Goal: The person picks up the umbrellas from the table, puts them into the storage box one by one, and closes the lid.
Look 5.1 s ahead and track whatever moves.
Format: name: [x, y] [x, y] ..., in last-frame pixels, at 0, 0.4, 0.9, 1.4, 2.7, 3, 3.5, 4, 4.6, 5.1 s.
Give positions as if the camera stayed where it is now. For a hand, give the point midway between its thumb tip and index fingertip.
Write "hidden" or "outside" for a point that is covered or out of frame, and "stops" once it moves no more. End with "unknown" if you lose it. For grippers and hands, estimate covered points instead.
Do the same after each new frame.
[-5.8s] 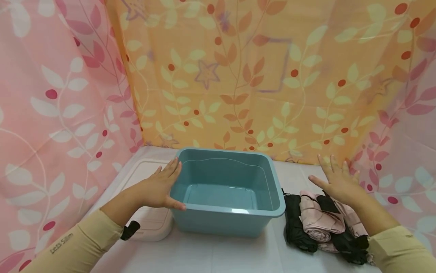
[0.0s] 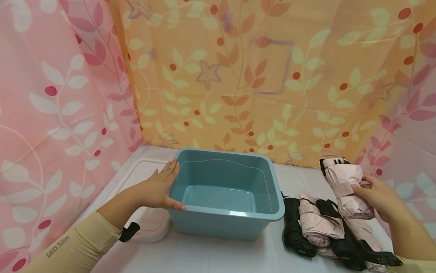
pink folded umbrella with black stripes: [347, 189] [335, 179] [305, 162] [266, 154] [207, 168] [202, 169] [200, 172] [200, 173] [200, 174] [198, 176]
right hand: [354, 183] [341, 175] [309, 156] [268, 148] [207, 163] [203, 167] [197, 170] [196, 170] [196, 170] [193, 169]

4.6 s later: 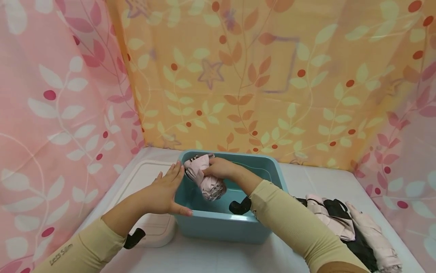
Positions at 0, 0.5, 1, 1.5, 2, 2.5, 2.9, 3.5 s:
pink folded umbrella with black stripes: [205, 177] [203, 180] [208, 196] stops
right hand: [200, 173] [197, 172] [199, 166] [200, 167] [209, 157] [231, 148] [258, 142] [307, 154]

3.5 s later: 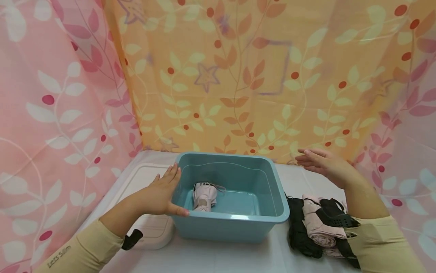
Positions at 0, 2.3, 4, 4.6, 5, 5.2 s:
plain pale pink folded umbrella: [368, 234] [368, 234] [371, 210] [332, 176] [304, 165] [288, 162]

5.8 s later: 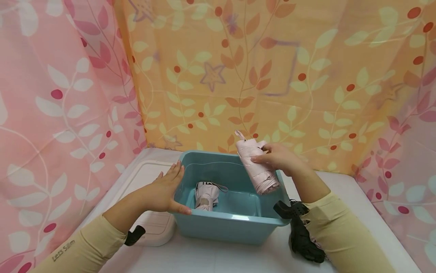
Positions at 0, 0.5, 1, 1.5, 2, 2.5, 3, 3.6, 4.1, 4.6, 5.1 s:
plain pale pink folded umbrella: [257, 166] [245, 174] [240, 176] [238, 180] [240, 184] [240, 185] [243, 186] [224, 201] stops
right hand: [254, 157] [239, 164] [235, 167] [235, 175] [237, 180] [237, 180] [238, 182] [240, 173] [243, 165] [258, 154] [296, 155]

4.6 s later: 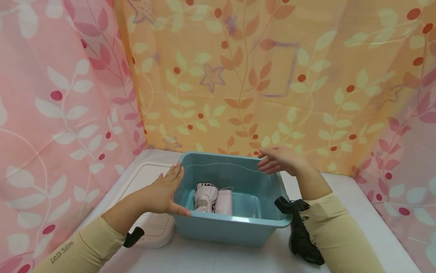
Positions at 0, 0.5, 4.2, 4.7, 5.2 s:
right hand: [258, 155] [296, 156] unknown

